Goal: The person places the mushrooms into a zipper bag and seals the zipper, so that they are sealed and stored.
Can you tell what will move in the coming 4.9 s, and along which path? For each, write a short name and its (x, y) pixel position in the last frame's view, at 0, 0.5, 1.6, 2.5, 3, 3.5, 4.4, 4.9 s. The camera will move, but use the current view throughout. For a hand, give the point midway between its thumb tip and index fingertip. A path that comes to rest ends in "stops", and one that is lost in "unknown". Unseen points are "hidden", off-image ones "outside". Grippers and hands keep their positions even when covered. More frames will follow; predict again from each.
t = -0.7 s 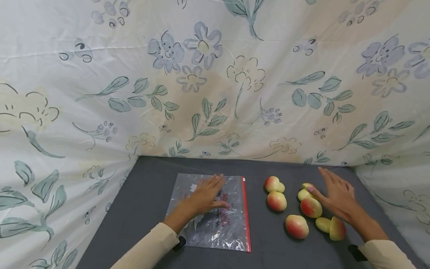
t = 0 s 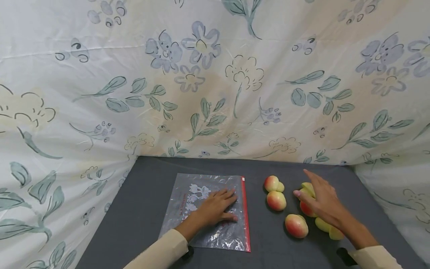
right hand: (303, 179) (297, 181) (281, 185) (257, 200) (252, 205) (248, 208) stops

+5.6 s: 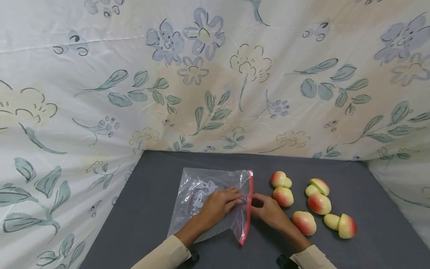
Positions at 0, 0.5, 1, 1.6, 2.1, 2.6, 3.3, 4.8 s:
left hand: (244, 199) (246, 202) (241, 199) (238, 194) stops
right hand: (246, 205) (244, 209) (246, 213) (249, 213) (250, 211) (254, 210) (266, 206) (309, 202)

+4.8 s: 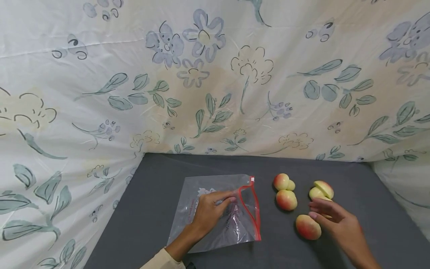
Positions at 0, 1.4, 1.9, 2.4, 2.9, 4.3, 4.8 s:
right hand: (313, 206) (354, 211) (362, 219) (357, 221) (354, 224) (355, 224) (353, 221)

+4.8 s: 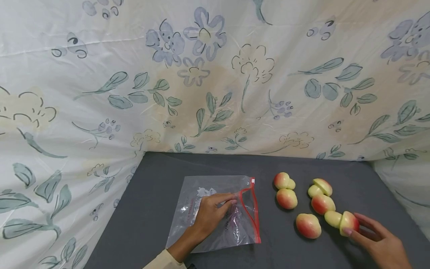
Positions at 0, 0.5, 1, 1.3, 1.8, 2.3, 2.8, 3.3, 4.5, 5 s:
red and yellow toy mushroom: (343, 223) (338, 219) (330, 215) (326, 213) (319, 209) (312, 206) (301, 205) (291, 205) (266, 211) (260, 213)
right hand: (353, 220) (347, 215) (340, 212) (336, 211) (328, 208) (320, 206) (310, 204) (299, 204) (275, 212) (267, 213)

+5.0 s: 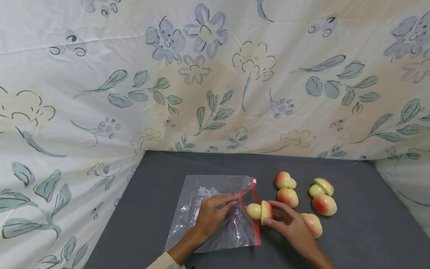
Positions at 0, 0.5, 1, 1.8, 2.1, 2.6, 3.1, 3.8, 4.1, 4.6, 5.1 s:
red and yellow toy mushroom: (261, 212) (251, 215) (230, 210) stops
right hand: (268, 212) (263, 215) (264, 215) (274, 215) (277, 214) (284, 216) (292, 216) (305, 214) (310, 212) (316, 211) (317, 213)

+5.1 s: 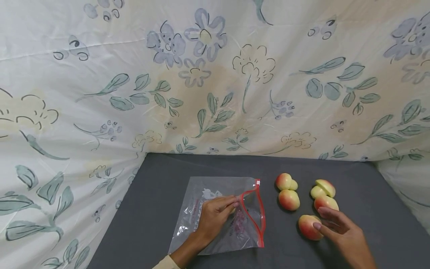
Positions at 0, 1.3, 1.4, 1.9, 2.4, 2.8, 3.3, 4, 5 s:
red and yellow toy mushroom: (311, 227) (311, 229) (311, 228) (311, 229) (311, 228) (309, 226) (304, 221) (290, 216) (270, 215)
right hand: (318, 215) (316, 220) (317, 221) (317, 221) (316, 221) (316, 219) (311, 215) (297, 210) (277, 211)

